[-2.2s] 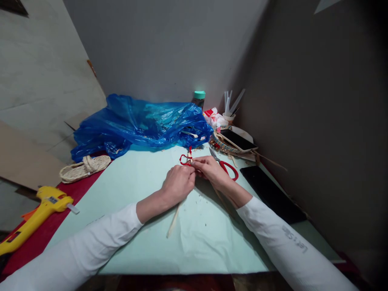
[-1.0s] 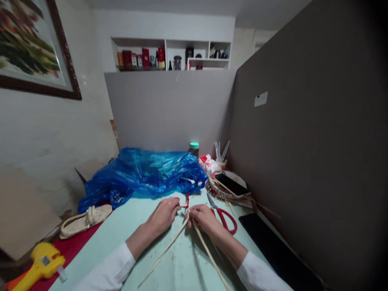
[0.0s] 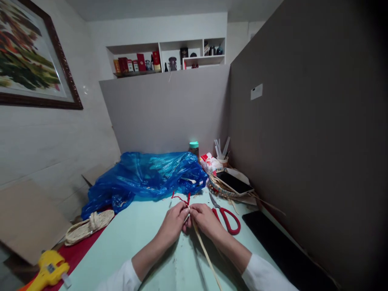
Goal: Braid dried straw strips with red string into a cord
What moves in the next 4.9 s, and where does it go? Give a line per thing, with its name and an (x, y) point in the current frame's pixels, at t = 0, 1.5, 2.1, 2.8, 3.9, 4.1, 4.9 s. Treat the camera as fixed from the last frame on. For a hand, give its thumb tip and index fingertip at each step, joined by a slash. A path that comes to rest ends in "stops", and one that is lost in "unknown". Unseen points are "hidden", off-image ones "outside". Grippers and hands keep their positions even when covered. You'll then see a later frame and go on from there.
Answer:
straw braid with red string: (190, 212) (187, 214) (185, 215) (187, 218) (187, 218) (187, 221) (185, 218)
left hand: (190, 206)/(190, 214) (187, 210)/(190, 216) (187, 217)/(190, 216) (185, 219)/(187, 228) (190, 220)/(189, 224) (189, 220)/(190, 225) (189, 222)/(189, 229)
right hand: (190, 209)/(188, 221) (188, 230)/(183, 230) (187, 214)/(184, 219) (185, 218)/(188, 231) (192, 224)/(191, 231) (195, 227)/(194, 232) (186, 218)/(191, 231)

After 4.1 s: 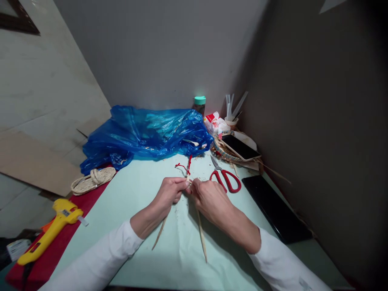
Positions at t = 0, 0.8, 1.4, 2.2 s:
left hand: (191, 183)/(191, 187) (192, 186)/(191, 191) (193, 194)/(193, 200) (194, 184)/(194, 187)
right hand: (196, 188)/(195, 191) (188, 180)/(192, 191) (194, 186)/(196, 198) (191, 186)/(190, 196)

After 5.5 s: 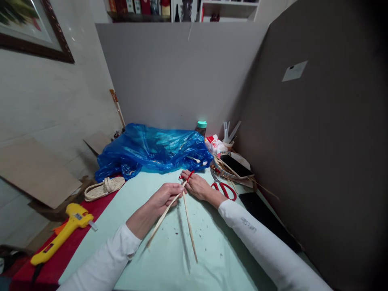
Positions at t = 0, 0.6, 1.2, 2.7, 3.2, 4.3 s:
straw braid with red string: (183, 188) (182, 191) (183, 190) (187, 197) (189, 194) (194, 195)
left hand: (186, 190)/(181, 193) (186, 190)/(183, 192) (187, 189)/(185, 194) (191, 198)/(190, 201) (193, 200)/(192, 201) (199, 216)/(201, 220)
right hand: (183, 183)/(179, 177) (172, 233)/(164, 213) (167, 208)/(163, 207) outside/(192, 261) (198, 207)/(195, 198) (193, 197)/(189, 203)

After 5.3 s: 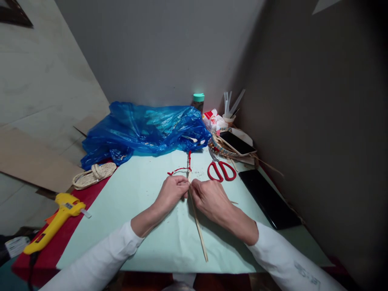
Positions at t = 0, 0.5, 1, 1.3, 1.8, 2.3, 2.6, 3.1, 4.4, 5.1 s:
left hand: (190, 185)/(190, 190) (190, 183)/(192, 187) (193, 183)/(190, 184) (186, 181)/(186, 185) (195, 197)/(196, 203) (194, 180)/(193, 186) (190, 183)/(192, 198) (186, 187)/(189, 195) (184, 190)/(190, 198) (193, 202)/(194, 205)
right hand: (195, 187)/(196, 193) (192, 180)/(193, 188) (186, 181)/(192, 193) (188, 182)/(191, 195) (188, 183)/(186, 190) (188, 184)/(184, 197) (186, 185)/(185, 196) (190, 194)/(200, 204) (185, 187)/(190, 197) (188, 190)/(190, 196)

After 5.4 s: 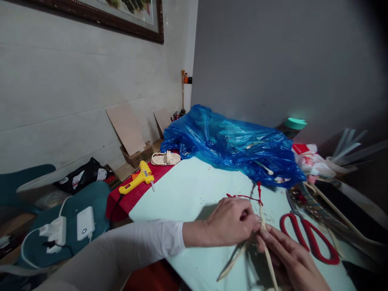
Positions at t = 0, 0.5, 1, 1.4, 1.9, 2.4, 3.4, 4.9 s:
straw braid with red string: (263, 223) (261, 225) (258, 230) (262, 226) (265, 230) (268, 236) (259, 235) (266, 241)
left hand: (262, 226)/(255, 231) (269, 234)/(265, 234) (258, 235)/(264, 239) (267, 234)/(266, 240) (273, 241)/(266, 238) (264, 265)/(262, 272) (262, 241)/(257, 247) (263, 251)/(258, 263)
right hand: (261, 232)/(256, 238) (260, 236)/(251, 228) (257, 256)/(250, 246) (278, 234)/(266, 229) (262, 230)/(262, 246) (268, 239)/(253, 240) (268, 252)/(260, 253) (265, 243)/(263, 268)

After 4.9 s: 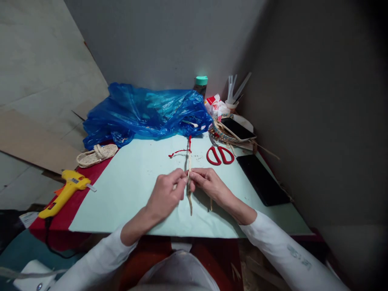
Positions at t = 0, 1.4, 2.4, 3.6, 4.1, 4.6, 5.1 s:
single dried straw strip: (255, 143) (255, 143) (255, 143) (255, 143) (255, 143) (256, 141) (253, 164)
left hand: (187, 178)/(188, 187) (191, 175)/(190, 185) (189, 178)/(191, 180) (195, 174)/(197, 177) (193, 174)/(189, 180) (193, 175)/(189, 178) (190, 173)/(186, 176)
right hand: (190, 173)/(192, 188) (191, 184)/(192, 185) (188, 174)/(189, 187) (190, 176)/(189, 176) (210, 160)/(207, 155) (263, 146)/(261, 151) (260, 169)/(253, 179)

